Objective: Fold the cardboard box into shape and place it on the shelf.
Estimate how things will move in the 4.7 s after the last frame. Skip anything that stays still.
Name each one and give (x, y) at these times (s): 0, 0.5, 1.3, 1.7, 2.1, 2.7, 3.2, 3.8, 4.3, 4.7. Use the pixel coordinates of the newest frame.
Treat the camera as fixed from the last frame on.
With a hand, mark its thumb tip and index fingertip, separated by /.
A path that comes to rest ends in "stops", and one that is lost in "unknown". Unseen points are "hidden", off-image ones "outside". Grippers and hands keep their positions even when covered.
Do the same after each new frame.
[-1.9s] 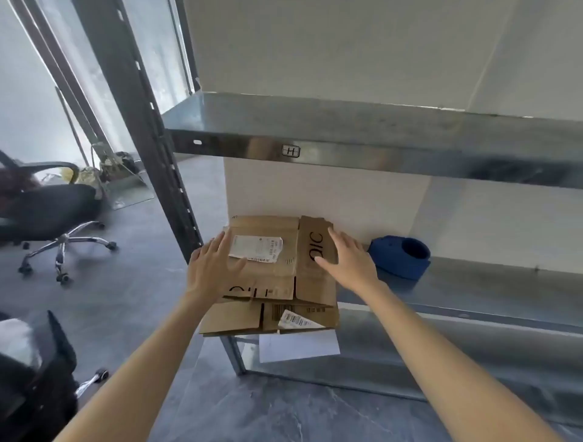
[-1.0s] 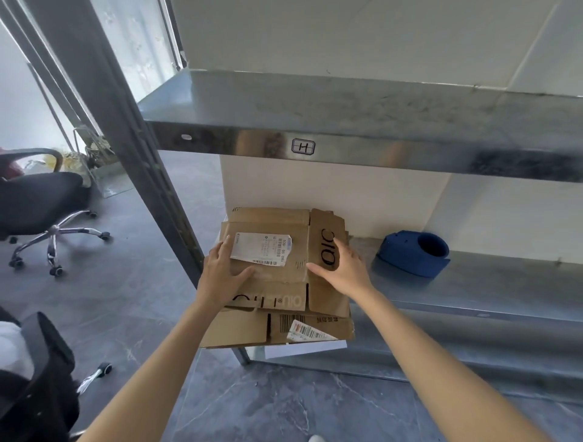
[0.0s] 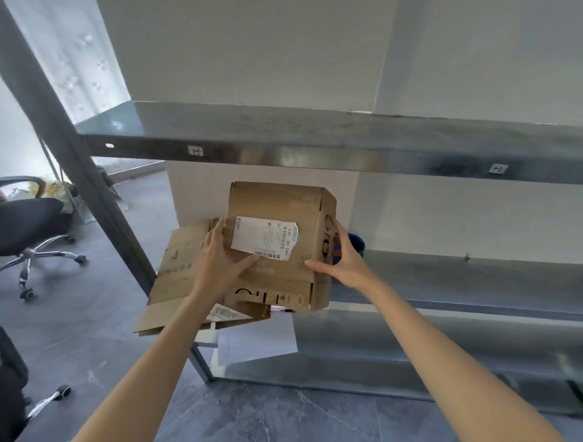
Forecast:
small cardboard box with white label: (279, 246) (367, 255) (432, 241) (430, 239) (438, 235) (445, 239) (442, 241) (438, 248) (429, 244) (437, 250)
left hand: (258, 255)/(222, 219) (347, 266)/(307, 222) (421, 265)/(384, 228) (410, 261)/(385, 228) (410, 237)/(399, 205) (418, 245)/(406, 220) (407, 231)/(399, 206) (401, 235)/(400, 223) (391, 232)/(390, 221) (398, 247)/(399, 238)
right hand: (304, 264)/(327, 219) (401, 283)/(423, 223) (460, 272)/(476, 215) (458, 261)/(471, 224) (467, 234)/(480, 209) (474, 240)/(483, 229) (465, 237)/(477, 206) (466, 238)/(461, 224) (456, 232)/(448, 221) (463, 238)/(456, 225)

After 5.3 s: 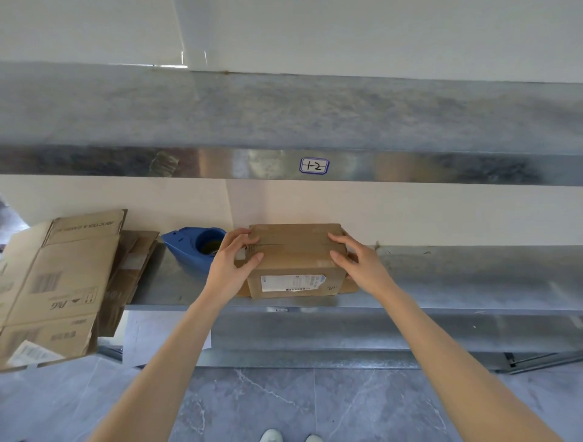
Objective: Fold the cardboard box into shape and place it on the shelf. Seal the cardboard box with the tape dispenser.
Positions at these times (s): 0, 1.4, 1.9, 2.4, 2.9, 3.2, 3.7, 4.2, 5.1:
blue tape dispenser: (194, 248) (194, 248) (194, 248) (190, 247) (198, 248) (196, 248) (157, 216) (279, 206) (390, 240)
left hand: (261, 256)/(260, 243) (244, 248)/(237, 221) (145, 241)/(135, 212) (132, 249)/(126, 220) (128, 250)/(124, 225) (116, 255)/(113, 229) (116, 243)/(113, 217) (233, 242)/(228, 208) (274, 254)/(274, 239)
right hand: (330, 252)/(326, 234) (300, 236)/(300, 212) (174, 225)/(178, 196) (187, 263)/(178, 228) (197, 262)/(187, 222) (194, 264)/(186, 221) (152, 231)/(135, 187) (269, 224)/(255, 174) (378, 252)/(375, 217)

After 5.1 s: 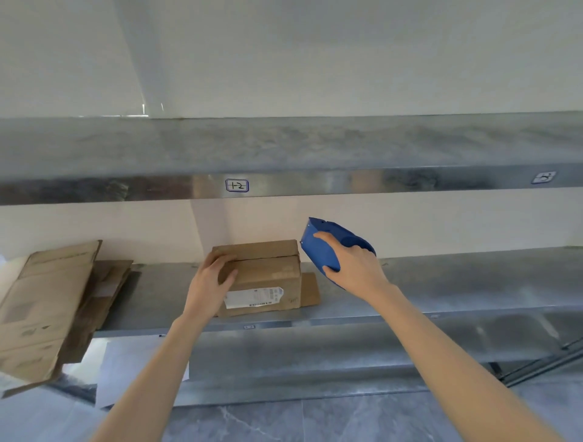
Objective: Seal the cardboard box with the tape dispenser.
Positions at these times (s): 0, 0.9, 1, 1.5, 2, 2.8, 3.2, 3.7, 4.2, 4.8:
small cardboard box with white label: (259, 277) (260, 277) (260, 277) (257, 278) (250, 282) (245, 279) (245, 279) (245, 279) (247, 280) (251, 279)
blue tape dispenser: (335, 251) (326, 249) (322, 248) (315, 239) (258, 251) (257, 252) (255, 249) (263, 250) (265, 256) (260, 253)
left hand: (234, 271)/(235, 257) (238, 272)/(238, 263) (238, 273)/(238, 263) (230, 274)/(232, 261) (222, 275)/(225, 263) (219, 251)/(237, 237) (217, 251)/(230, 238) (194, 249)/(201, 237) (217, 268)/(208, 236) (214, 269)/(204, 241)
right hand: (325, 262)/(320, 231) (311, 258)/(317, 231) (304, 261)/(313, 231) (304, 261)/(305, 228) (259, 276)/(244, 242) (258, 278)/(241, 240) (257, 272)/(238, 239) (270, 273)/(249, 236) (267, 275)/(252, 241) (251, 259)/(244, 240)

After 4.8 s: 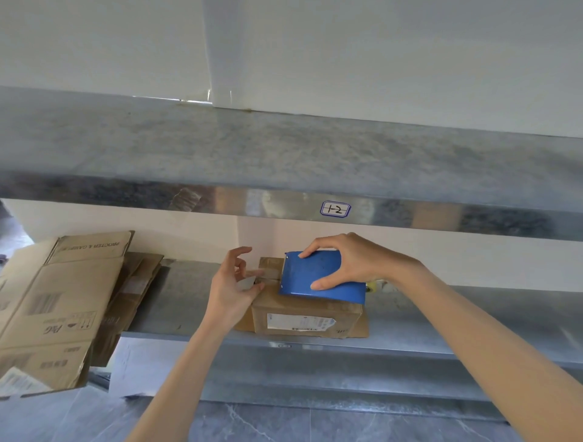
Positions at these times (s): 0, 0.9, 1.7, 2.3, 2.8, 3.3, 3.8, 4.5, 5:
small cardboard box with white label: (306, 304) (305, 302) (305, 303) (310, 304) (315, 302) (319, 295) (324, 293) stops
blue tape dispenser: (323, 277) (322, 273) (323, 274) (325, 277) (342, 274) (398, 280) (419, 279) (439, 284) (423, 288)
left hand: (259, 283)/(252, 251) (248, 280)/(244, 269) (266, 276)/(261, 259) (307, 316)/(286, 258) (307, 312)/(287, 258) (307, 314)/(289, 257) (309, 313)/(290, 257) (309, 313)/(292, 257) (311, 310)/(296, 257)
right hand: (311, 283)/(301, 258) (310, 279)/(300, 257) (311, 281)/(302, 257) (309, 281)/(295, 253) (329, 281)/(309, 252) (389, 289)/(366, 258) (413, 290)/(387, 258) (434, 295)/(406, 263) (407, 298)/(387, 268)

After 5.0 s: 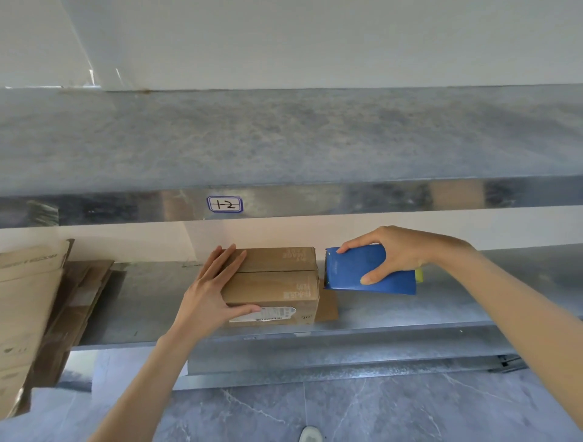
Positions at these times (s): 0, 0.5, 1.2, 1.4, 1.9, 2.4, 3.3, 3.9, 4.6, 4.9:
small cardboard box with white label: (271, 286) (271, 286) (271, 286) (271, 285) (271, 286) (264, 285) (260, 284) (232, 286) (228, 296) (228, 295)
blue tape dispenser: (370, 270) (355, 263) (345, 270) (353, 272) (347, 276) (358, 278) stops
left hand: (261, 304)/(244, 249) (261, 306)/(246, 252) (260, 306)/(244, 252) (259, 305)/(244, 252) (260, 306)/(244, 253) (256, 305)/(239, 250) (249, 305)/(234, 252) (225, 308)/(209, 253) (202, 308)/(197, 267) (194, 302)/(193, 271)
right hand: (358, 281)/(337, 250) (337, 275)/(320, 252) (333, 282)/(339, 249) (340, 284)/(349, 251) (338, 271)/(349, 255) (263, 292)/(254, 263) (283, 267)/(279, 243) (256, 267)/(252, 248) (245, 289)/(248, 271) (264, 280)/(263, 252)

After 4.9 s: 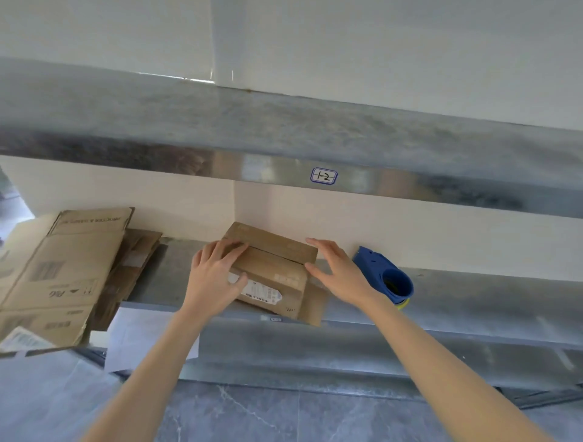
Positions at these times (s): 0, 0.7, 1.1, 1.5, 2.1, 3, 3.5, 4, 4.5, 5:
blue tape dispenser: (383, 277) (383, 279) (379, 278) (383, 277) (375, 266) (358, 298) (389, 285) (381, 283) (373, 278) (371, 275)
left hand: (244, 272)/(244, 246) (283, 279)/(262, 253) (272, 294)/(255, 264) (272, 289)/(263, 260) (311, 270)/(307, 246) (298, 292)/(309, 279) (285, 292)/(298, 275) (283, 297)/(298, 279) (285, 289)/(292, 278) (282, 287)/(292, 277)
right hand: (306, 262)/(305, 240) (368, 298)/(367, 258) (360, 289)/(362, 250) (376, 285)/(371, 246) (374, 284)/(364, 245) (356, 311)/(336, 275) (385, 296)/(363, 261) (377, 295)/(357, 266) (369, 291)/(351, 263) (369, 287)/(348, 261)

